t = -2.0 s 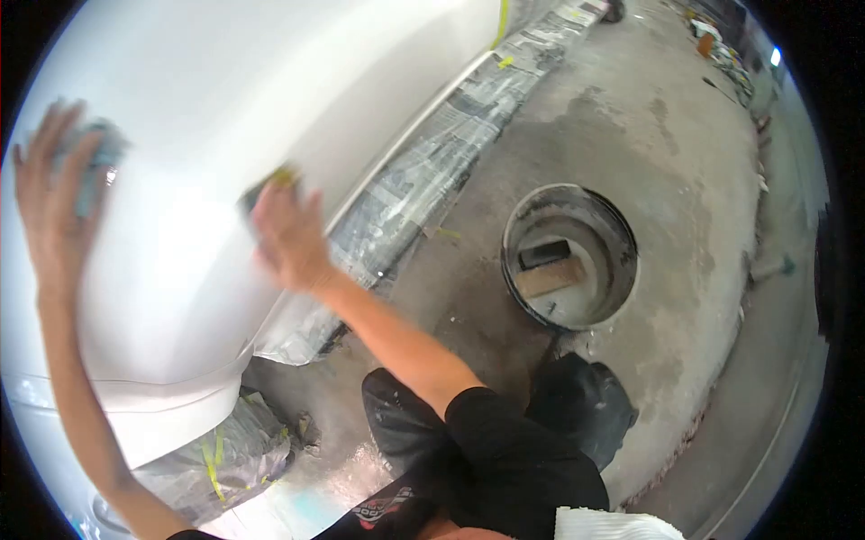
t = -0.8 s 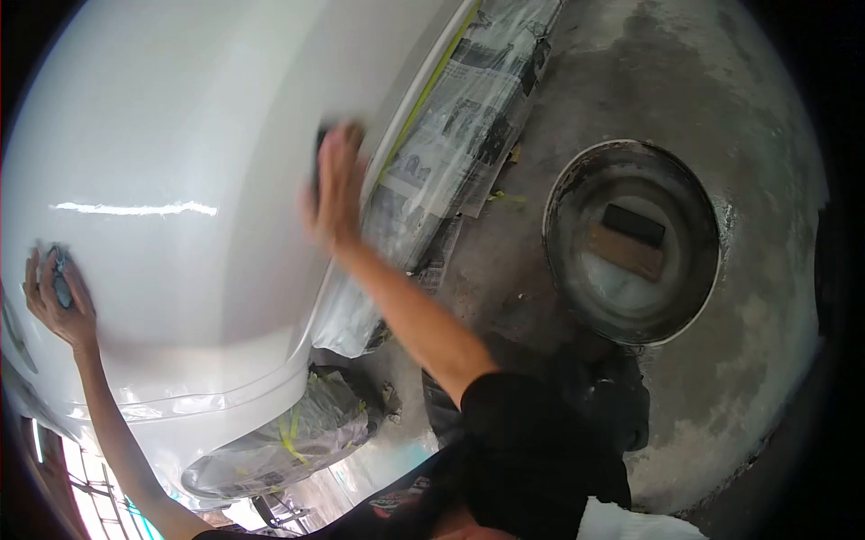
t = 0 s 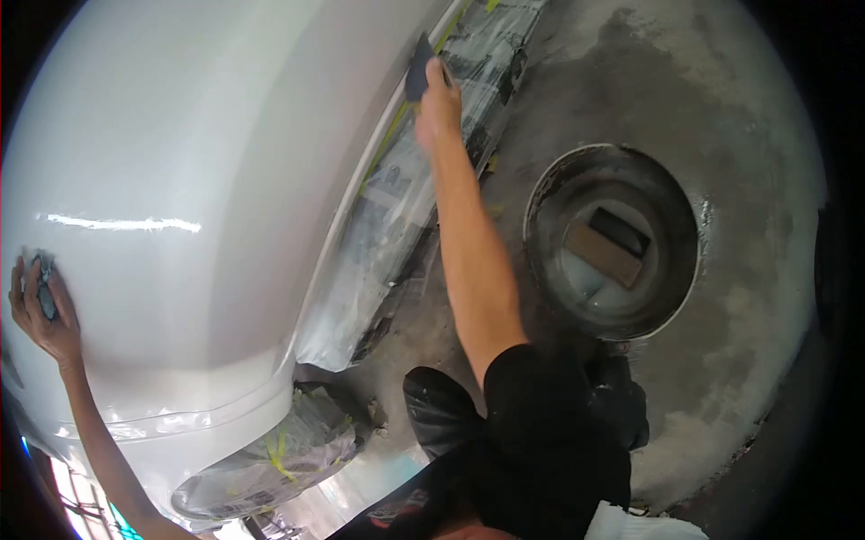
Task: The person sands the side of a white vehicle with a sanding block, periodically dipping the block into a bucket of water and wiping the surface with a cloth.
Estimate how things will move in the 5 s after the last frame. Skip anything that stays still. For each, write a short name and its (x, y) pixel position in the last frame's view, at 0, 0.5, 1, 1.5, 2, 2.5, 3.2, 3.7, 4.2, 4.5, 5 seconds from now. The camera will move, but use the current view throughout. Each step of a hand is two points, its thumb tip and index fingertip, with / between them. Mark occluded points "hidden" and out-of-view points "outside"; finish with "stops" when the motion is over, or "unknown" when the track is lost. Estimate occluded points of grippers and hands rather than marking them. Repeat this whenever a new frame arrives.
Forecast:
sanding block wrapped in dark sandpaper: (422, 69) (383, 70) (387, 49) (426, 3) outside outside (312, 102) (388, 85) outside (444, 4) (356, 181)
right hand: (433, 59)/(422, 53) (366, 107)/(381, 67) (368, 52)/(398, 21) (399, 9)/outside outside outside (292, 101)/(306, 47) (368, 85)/(399, 63) (429, 5)/outside (430, 8)/outside (342, 198)/(352, 159)

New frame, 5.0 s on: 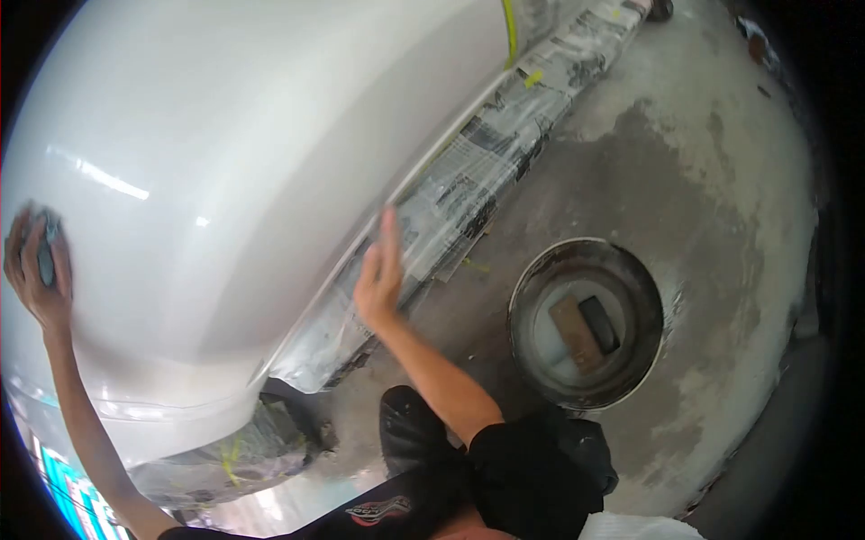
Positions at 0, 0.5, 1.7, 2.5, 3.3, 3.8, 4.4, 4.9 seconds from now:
sanding block wrapped in dark sandpaper: (380, 232) (293, 155) (332, 266) (337, 258) (345, 241) (242, 265) (202, 324) (535, 284)
blue cloth: (47, 247) (48, 250) hidden hidden (49, 254) (48, 254) (56, 249) (307, 288)
left hand: (43, 234)/(38, 216) (53, 225)/(43, 221) (56, 237)/(43, 230) (58, 216)/(44, 212) (59, 235)/(49, 232) (54, 236)/(43, 231) (48, 236)/(40, 234) (321, 308)/(320, 296)
right hand: (363, 244)/(381, 210) (276, 218)/(271, 169) (331, 252)/(363, 226) (336, 248)/(366, 220) (326, 243)/(365, 216) (258, 279)/(251, 241) (231, 366)/(196, 336) (521, 290)/(524, 271)

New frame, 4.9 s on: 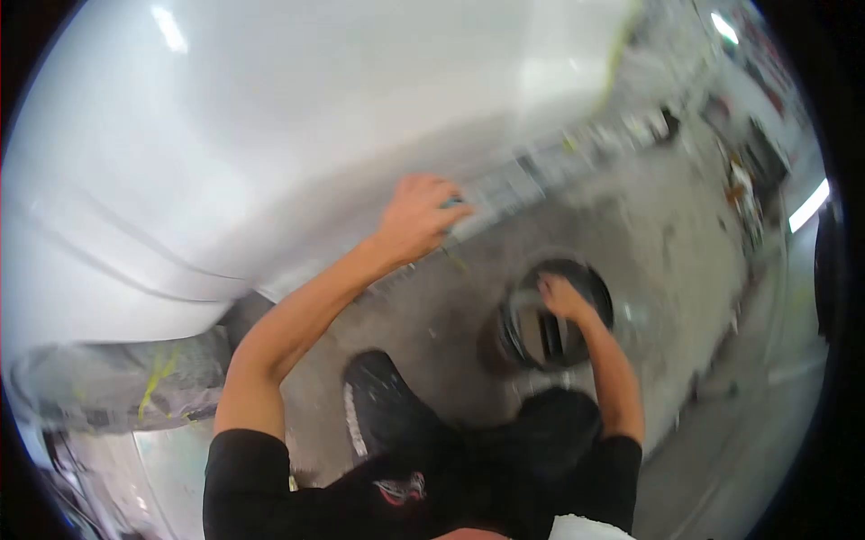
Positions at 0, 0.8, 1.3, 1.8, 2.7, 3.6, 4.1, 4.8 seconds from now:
sanding block wrapped in dark sandpaper: (547, 285) (517, 330) (625, 127) (613, 100) (608, 100) (515, 102) (456, 111) (600, 69)
blue cloth: (451, 204) hidden hidden hidden hidden (447, 313) stops
dark water bucket: (556, 316) (557, 321) (534, 313) (528, 312) (528, 312) (528, 317) (533, 315) (524, 315)
left hand: (451, 226)/(464, 215) (509, 344)/(487, 341) (485, 293)/(468, 293) stops
right hand: (539, 285)/(539, 275) (508, 329)/(508, 320) (619, 139)/(621, 119) (592, 91)/(611, 91) (599, 93)/(613, 88) (470, 139)/(489, 99) (438, 154)/(445, 116) (572, 56)/(597, 58)

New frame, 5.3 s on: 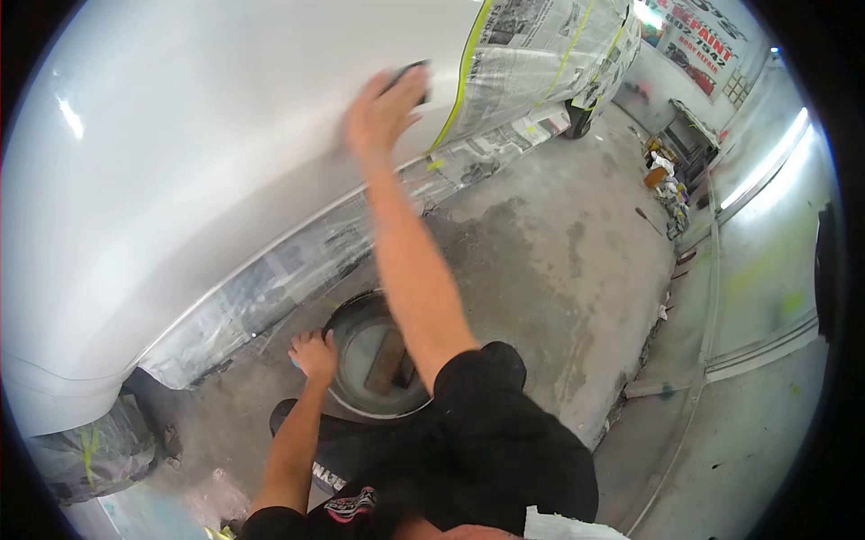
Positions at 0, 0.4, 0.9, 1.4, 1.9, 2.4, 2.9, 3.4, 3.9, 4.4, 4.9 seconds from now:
sanding block wrapped in dark sandpaper: (409, 85) (407, 94) (449, 47) (453, 40) (432, 69) (370, 78) (279, 116) (227, 141) (419, 58) (353, 51) (209, 96)
right hand: (372, 78)/(415, 71) (394, 87)/(426, 76) (431, 37)/(461, 35) (426, 44)/(458, 28) (394, 60)/(436, 48) (310, 96)/(360, 66) (240, 151)/(282, 101) (235, 146)/(273, 94) (379, 55)/(419, 42) (285, 75)/(341, 41) (202, 123)/(235, 62)

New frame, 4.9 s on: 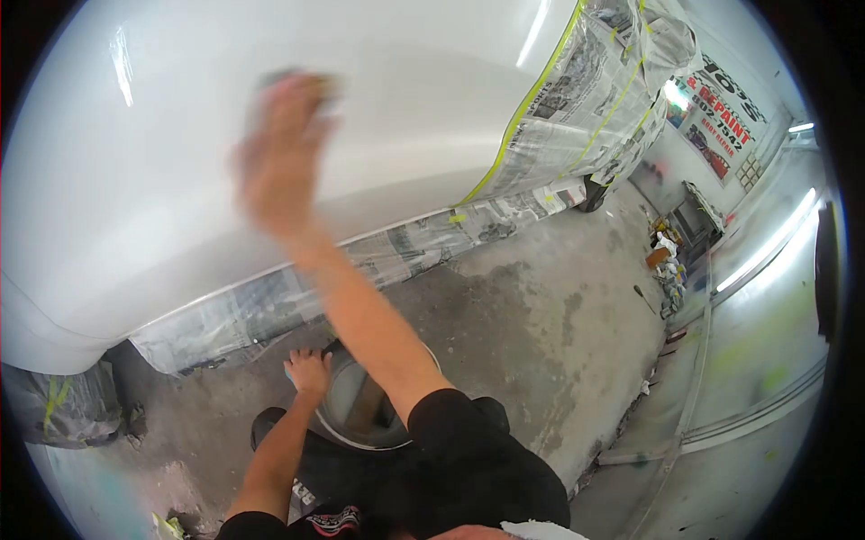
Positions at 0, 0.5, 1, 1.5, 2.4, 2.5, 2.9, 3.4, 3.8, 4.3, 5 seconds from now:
sanding block wrapped in dark sandpaper: (295, 103) (252, 108) (370, 82) (519, 99) (494, 105) (453, 109) (288, 169) (266, 200) (150, 241) (125, 248) (57, 310)
dark water bucket: (372, 391) (365, 393) (371, 390) (377, 389) (376, 389) (375, 387) (371, 392) (351, 388) (347, 390) (347, 392) (341, 405)
left hand: (329, 357)/(319, 354) (328, 357)/(318, 352) (330, 356)/(318, 353) (327, 355)/(315, 351) (329, 354)/(319, 352) (329, 354)/(318, 352) (318, 368)/(310, 367) (298, 369)/(290, 369) stops
right hand: (279, 126)/(327, 80) (251, 124)/(298, 63) (348, 94)/(403, 56) (482, 78)/(513, 78) (462, 92)/(498, 90) (409, 107)/(457, 92) (261, 223)/(248, 172) (250, 251)/(229, 199) (164, 293)/(132, 245) (130, 305)/(103, 259) (77, 344)/(50, 319)

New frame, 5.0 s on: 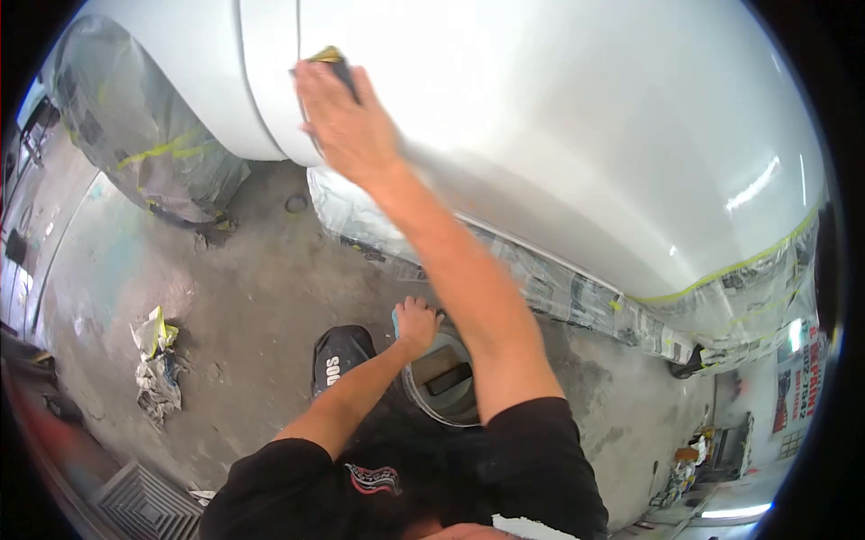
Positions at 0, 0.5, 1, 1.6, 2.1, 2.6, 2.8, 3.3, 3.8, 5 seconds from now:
sanding block wrapped in dark sandpaper: (328, 84) (373, 39) (392, 16) outside outside outside (534, 59) (420, 33) outside (684, 183)
dark water bucket: (447, 371) (460, 366) (463, 364) (456, 363) (459, 365) stops
right hand: (315, 129)/(312, 81) (363, 102)/(361, 41) (373, 81)/(379, 16) (432, 45)/outside (399, 34)/outside (384, 12)/outside (487, 76)/(490, 22) (412, 44)/(374, 10) (333, 17)/outside (638, 159)/(684, 152)

